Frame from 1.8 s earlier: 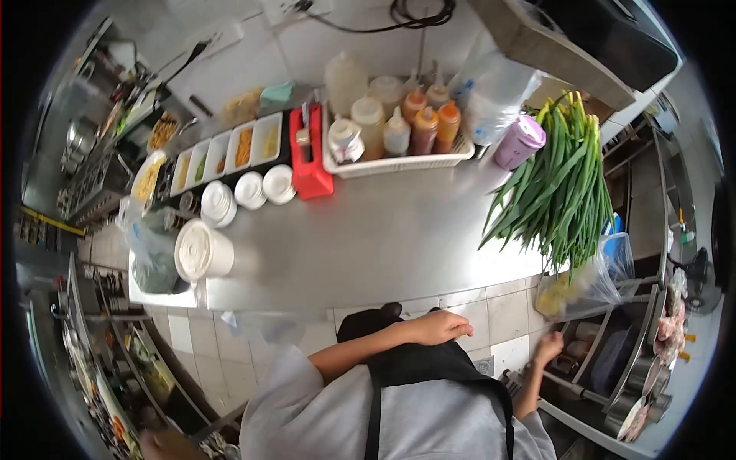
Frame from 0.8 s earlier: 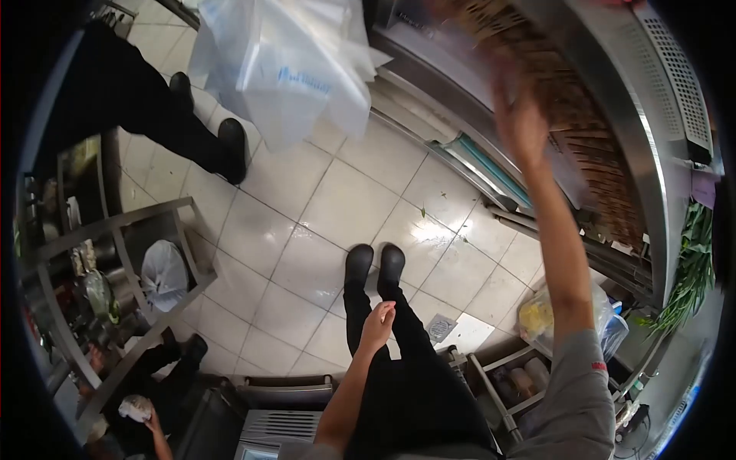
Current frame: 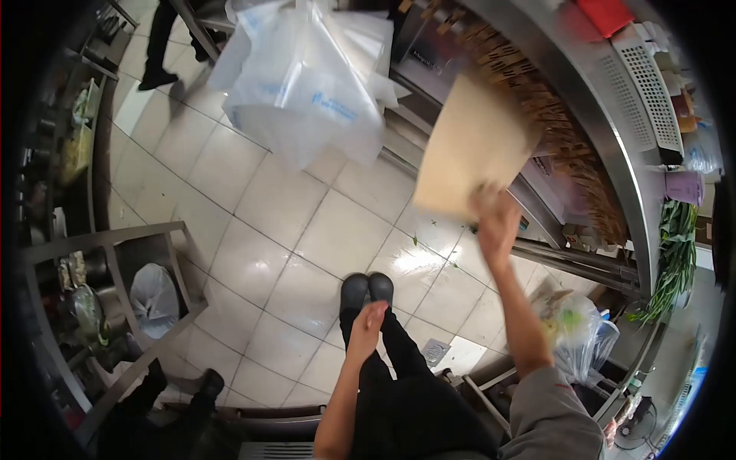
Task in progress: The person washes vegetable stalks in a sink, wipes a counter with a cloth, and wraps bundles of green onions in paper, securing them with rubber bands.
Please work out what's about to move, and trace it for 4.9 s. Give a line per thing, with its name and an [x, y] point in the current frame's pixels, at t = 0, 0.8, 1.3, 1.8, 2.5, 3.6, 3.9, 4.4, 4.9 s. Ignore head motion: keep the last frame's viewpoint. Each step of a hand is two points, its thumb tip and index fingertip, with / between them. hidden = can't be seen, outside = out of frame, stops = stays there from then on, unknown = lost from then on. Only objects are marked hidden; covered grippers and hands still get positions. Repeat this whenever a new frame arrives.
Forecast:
brown paper bag: [474, 144] [579, 383] [575, 450] outside [570, 417] [599, 393] [549, 421] [592, 384] [653, 303]
strip of brown paper: hidden hidden hidden hidden hidden hidden [679, 349] [690, 341] [714, 238]
left hand: [376, 307]/[383, 301] [539, 387]/[556, 344] [617, 409]/[616, 381] [659, 427]/[648, 410] [664, 349]/[657, 340] [637, 362]/[622, 335] [629, 350]/[616, 337] [639, 332]/[630, 313] [677, 283]/[670, 247]
right hand: [485, 209]/[479, 198] [554, 428]/[602, 381] [627, 420]/[635, 402] unknown

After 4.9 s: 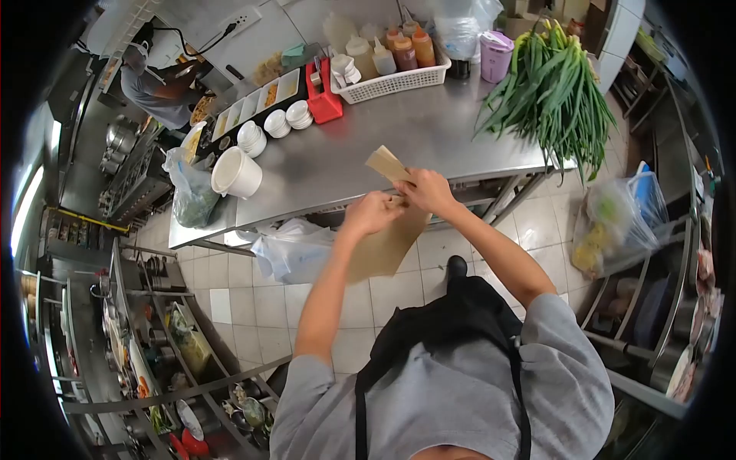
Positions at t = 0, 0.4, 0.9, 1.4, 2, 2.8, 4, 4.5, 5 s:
brown paper bag: [385, 242] [400, 187] [369, 185] [364, 214] [337, 202] [396, 259] [326, 267] [315, 269] [325, 270]
strip of brown paper: [390, 168] [384, 122] [363, 116] [330, 137] [359, 86] [409, 111] stops
left hand: [407, 210]/[394, 201] [403, 147]/[394, 149] [380, 142]/[375, 143] [358, 158]/[351, 163] [319, 171]/[317, 183] [395, 276]/[394, 270] [340, 257]/[337, 259] [315, 274]/[318, 285] [320, 278]/[318, 283]
right hand: [397, 182]/[406, 178] [385, 137]/[388, 132] [370, 136]/[377, 136] [350, 154]/[358, 159] [381, 109]/[383, 106] [382, 261]/[395, 250] [329, 241]/[331, 240] [316, 249]/[319, 248] [323, 268]/[315, 254]

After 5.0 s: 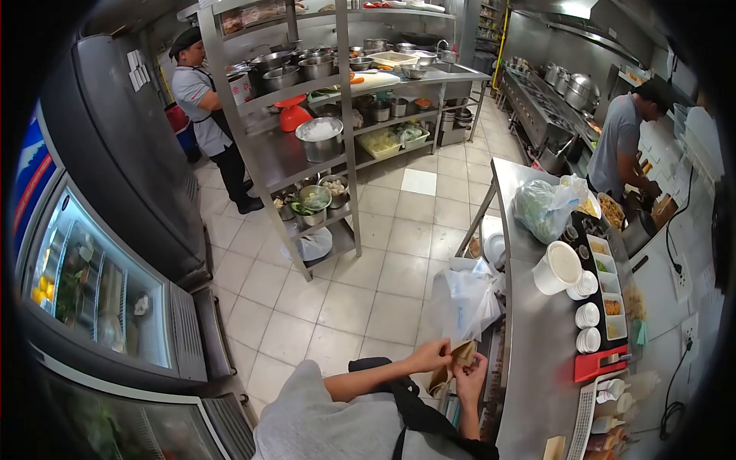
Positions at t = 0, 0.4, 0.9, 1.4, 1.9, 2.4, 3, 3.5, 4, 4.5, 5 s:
brown paper bag: [455, 361] [465, 360] [474, 334] [561, 324] [583, 381] [574, 428] [570, 440] stops
strip of brown paper: [554, 449] [554, 449] [552, 455] [586, 411] [624, 350] stops
left hand: [450, 355]/[445, 351] [449, 342]/[454, 341] [466, 313]/[480, 313] [535, 313]/[547, 310] [586, 371]/[601, 364] [582, 411]/[584, 414] [567, 439]/[568, 436] [575, 437]/[576, 435] [577, 434]/[580, 432] stops
right hand: [458, 360]/[472, 353] [492, 376]/[493, 371] outside/[566, 459] [587, 438]/[596, 435] [605, 389]/[622, 385] outside unknown

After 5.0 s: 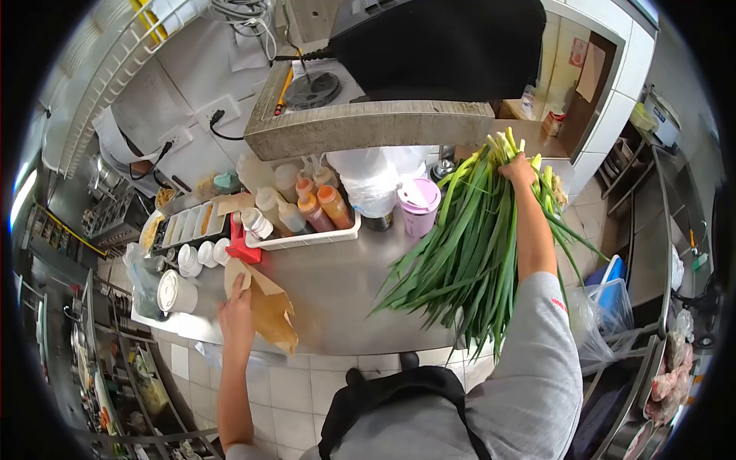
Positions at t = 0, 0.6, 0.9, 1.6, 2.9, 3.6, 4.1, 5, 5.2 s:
brown paper bag: [263, 305] [264, 305] [269, 304] [269, 311] [257, 301] [253, 294] [239, 293] stops
bunch of green onions: [504, 224] [550, 249] [501, 276] [348, 335] [297, 309] [303, 300] stops
left hand: [244, 302]/[247, 298] [234, 302]/[237, 280] [240, 307]/[242, 287] [238, 319]/[243, 295] [196, 286]/[206, 277] [211, 280]/[206, 270] [273, 328]/[276, 317] [279, 318]/[280, 308] [276, 318]/[276, 308]
right hand: [498, 170]/[521, 155] [548, 197]/[548, 174] [492, 255]/[506, 205] [320, 328]/[298, 297] [256, 313]/[248, 294] [281, 313]/[284, 299] [483, 171]/[497, 166] [481, 180]/[510, 177] [494, 176]/[509, 179]

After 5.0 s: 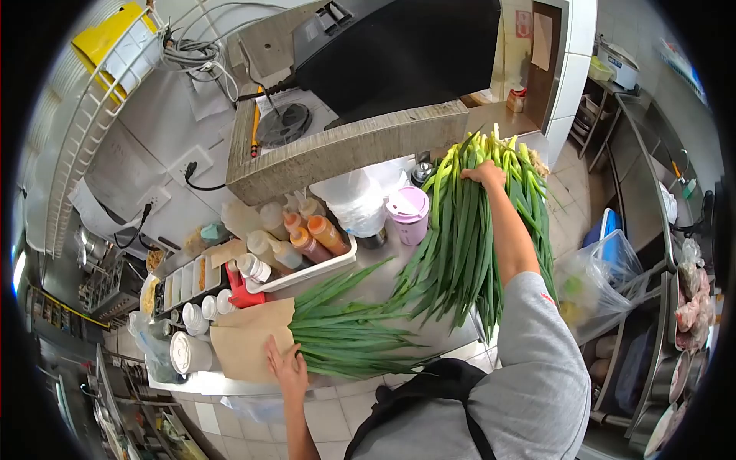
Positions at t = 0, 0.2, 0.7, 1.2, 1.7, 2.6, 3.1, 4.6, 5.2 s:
brown paper bag: [253, 339] [253, 339] [255, 346] [243, 351] [233, 353] [241, 348] stops
bunch of green onions: [483, 224] [486, 218] [572, 231] [355, 346] [341, 336] [314, 338] stops
bunch of green onions: hidden hidden hidden hidden hidden hidden hidden [535, 241] [567, 279]
left hand: [299, 356]/[298, 346] [296, 357]/[294, 347] [285, 358]/[282, 352] [261, 357]/[254, 337] [258, 358]/[253, 337] [277, 367]/[275, 348] [282, 359]/[277, 344] [547, 185]/[539, 173] [607, 253]/[597, 229]
right hand: [462, 174]/[489, 163] [474, 166]/[489, 165] [570, 194]/[568, 180] [342, 359]/[328, 325] [298, 364]/[287, 345] [325, 347]/[316, 330] [431, 169]/[468, 152] [535, 259]/[557, 209] [553, 290]/[564, 232]

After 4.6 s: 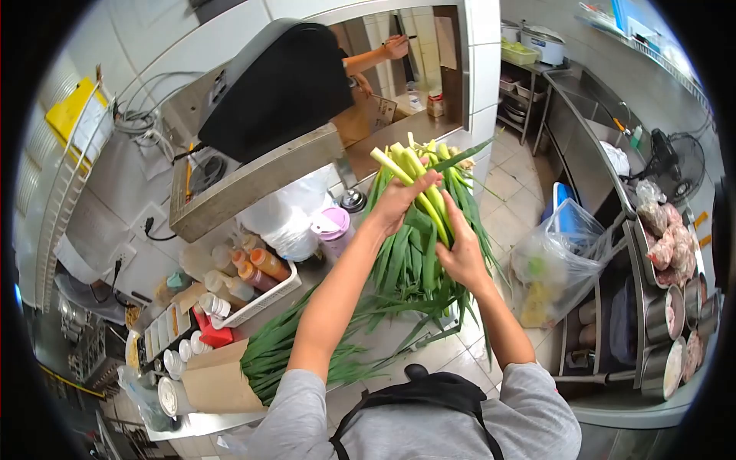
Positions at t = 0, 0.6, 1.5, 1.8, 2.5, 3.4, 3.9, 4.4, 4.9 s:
bunch of green onions: [435, 224] [463, 248] [486, 283] [495, 297] [486, 302] [389, 301] [383, 313] [364, 328] [346, 323]
left hand: [428, 170]/[428, 163] [492, 211]/[479, 193] [431, 304]/[434, 256] [448, 330]/[444, 254] [464, 340]/[460, 281] [385, 306]/[360, 264] [385, 297]/[358, 270] [352, 303]/[323, 281] [324, 298]/[283, 271]
right hand: [442, 241]/[447, 189] [452, 261]/[455, 207] [484, 259]/[489, 228] [517, 271]/[520, 241] [479, 294]/[494, 254] [384, 309]/[385, 261] [381, 331]/[369, 272] [361, 362]/[370, 260] [347, 343]/[335, 272]

